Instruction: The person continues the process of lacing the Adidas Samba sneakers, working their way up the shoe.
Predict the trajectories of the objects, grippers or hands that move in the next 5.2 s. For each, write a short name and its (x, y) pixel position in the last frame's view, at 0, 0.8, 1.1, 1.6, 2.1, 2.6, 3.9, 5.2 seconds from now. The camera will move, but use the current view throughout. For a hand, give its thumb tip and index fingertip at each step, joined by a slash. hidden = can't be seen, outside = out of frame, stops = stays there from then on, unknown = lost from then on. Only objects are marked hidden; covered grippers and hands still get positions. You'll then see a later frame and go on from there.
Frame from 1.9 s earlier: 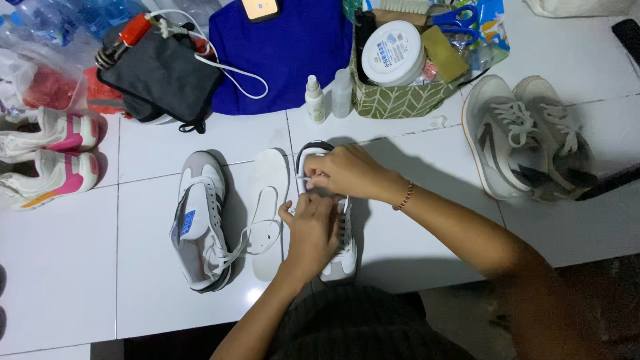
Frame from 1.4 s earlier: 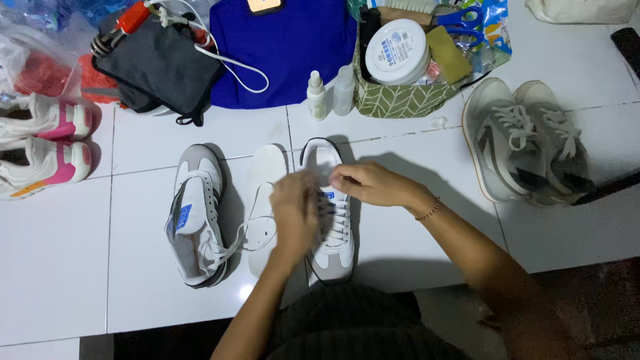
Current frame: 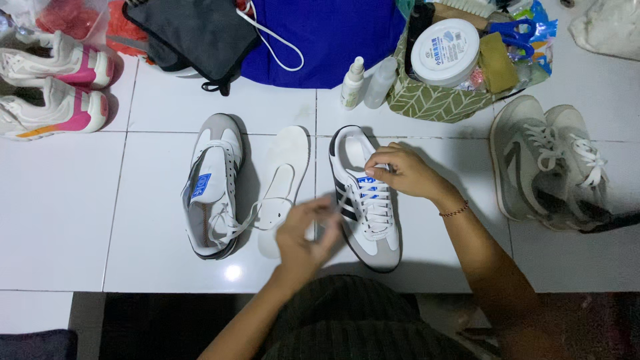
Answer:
white Adidas Samba sneaker: (366, 200) (366, 205) (375, 210) (377, 216) (377, 221) (377, 221) (350, 216) (351, 210)
white shoelace threaded in eyelets: (368, 202) (372, 206) (390, 199) (390, 200) (387, 206) (383, 206) (342, 219) (338, 191)
left hand: (336, 224)/(336, 225) (352, 187)/(355, 172) (378, 191)/(363, 186) (382, 198)/(371, 198) (366, 202)/(370, 196) (350, 206)/(359, 210) (341, 211)/(343, 196) (318, 159)/(320, 154)
right hand: (367, 176)/(368, 179) (378, 200)/(375, 193) (396, 210)/(397, 208) (394, 211)/(395, 212) (386, 216)/(388, 215) (375, 220)/(381, 195) (352, 232)/(349, 191) (355, 230)/(352, 201)

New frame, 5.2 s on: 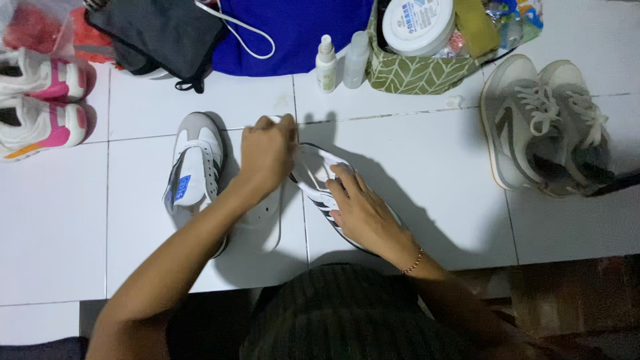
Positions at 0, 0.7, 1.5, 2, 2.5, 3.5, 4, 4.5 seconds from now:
white Adidas Samba sneaker: (330, 198) (346, 206) (359, 206) (395, 144) (443, 175) (494, 200) (473, 200) (473, 200)
white Adidas Samba sneaker: (195, 175) (195, 175) (195, 175) (195, 175) (195, 175) (195, 175) (195, 192) (184, 188)
white shoelace threaded in eyelets: (314, 180) (332, 187) (365, 207) (383, 136) (435, 165) (495, 181) (472, 179) (472, 179)
left hand: (291, 149)/(291, 144) (319, 183)/(322, 179) (331, 181)/(326, 185) (356, 159)/(355, 171) (434, 282)/(449, 254) (151, 192)/(154, 185) (185, 216)/(168, 223) (171, 225)/(176, 225)
right hand: (336, 218)/(329, 189) (341, 194)/(333, 182) (397, 182)/(407, 159) (429, 214)/(460, 196) (432, 238)/(438, 210) (520, 237)/(514, 234) (519, 231)/(533, 202) (291, 227)/(282, 198)

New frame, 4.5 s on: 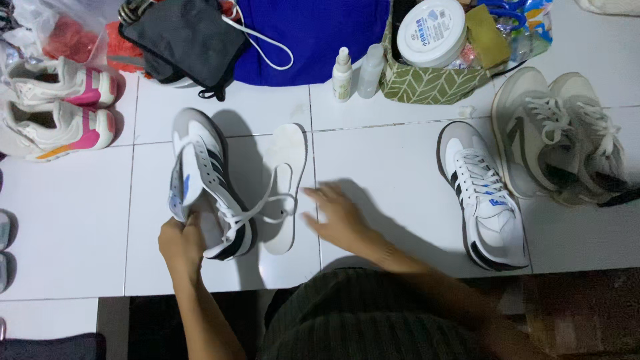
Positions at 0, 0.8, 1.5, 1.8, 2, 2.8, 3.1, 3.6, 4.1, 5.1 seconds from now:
white Adidas Samba sneaker: (208, 185) (337, 183) (359, 184) (359, 184) (359, 184) (355, 183) (361, 188) (361, 186) (364, 188) (358, 186)
white insole: (283, 189) (283, 189) (283, 189) (285, 181) (233, 170) (414, 251) (415, 269) (375, 219) (375, 229) (364, 219)
white shoelace: (262, 207) (571, 226) (513, 217) stops
left hand: (192, 221)/(197, 221) (314, 211)/(309, 213) (283, 204)/(267, 195) (292, 199)/(264, 196) (272, 183)/(276, 195) (350, 185)/(362, 185) (365, 187)/(371, 188) (365, 192)/(370, 189) (348, 192)/(338, 180) (347, 208)/(336, 214)
right hand: (307, 225)/(300, 197) (628, 206)/outside (500, 243)/(548, 189) (424, 222)/(485, 164) (371, 241)/(400, 185) (430, 312)/(426, 263) (423, 311)/(425, 270) (367, 242)/(381, 224) (363, 283)/(376, 230) (372, 247)/(374, 244)

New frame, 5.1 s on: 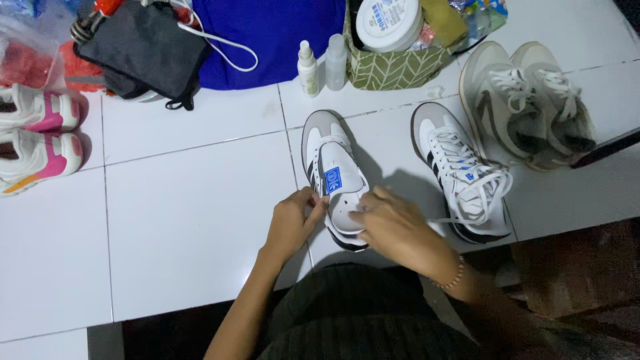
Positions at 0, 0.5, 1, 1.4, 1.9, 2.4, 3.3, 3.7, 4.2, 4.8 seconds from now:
white Adidas Samba sneaker: (335, 180) (335, 181) (335, 181) (338, 179) (335, 178) (333, 183) (332, 180) (336, 198) (342, 178) (342, 172)
left hand: (327, 204)/(318, 212) (327, 204)/(318, 214) (351, 230)/(351, 230) (356, 232)/(360, 231) (357, 222)/(349, 229) (361, 215)/(354, 216) (325, 214)/(328, 216) (324, 191)/(331, 196) (316, 151)/(331, 151) (345, 154)/(344, 153)
right hand: (357, 239)/(359, 236) (351, 231)/(363, 246) (412, 180)/(399, 173) (364, 190)/(363, 177) (367, 192)/(362, 185) (362, 201)/(359, 191) (357, 200)/(357, 190) (392, 187)/(378, 174) (365, 230)/(370, 219) (352, 233)/(373, 229)

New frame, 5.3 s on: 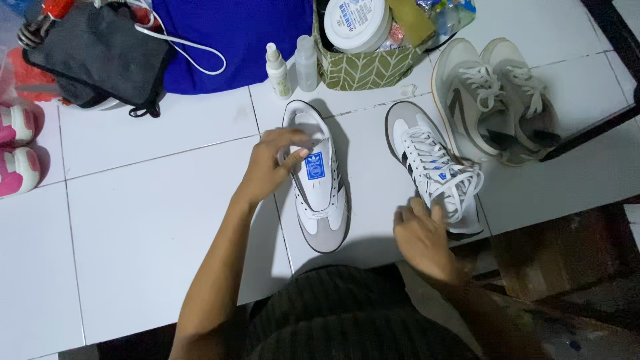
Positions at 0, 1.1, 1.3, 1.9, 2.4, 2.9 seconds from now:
white shoelace: (456, 192) (443, 194) (443, 195) (441, 197) (443, 200) (431, 211)
left hand: (309, 154)/(313, 146) (321, 213)/(324, 209) (321, 213)/(326, 209) (319, 216)/(324, 210) (323, 223)/(321, 203) (284, 206)/(279, 196)
right hand: (397, 231)/(399, 227) (345, 210)/(340, 203) (342, 212)/(342, 206) (333, 210)/(332, 205) (331, 212)/(322, 190) (324, 212)/(320, 193)

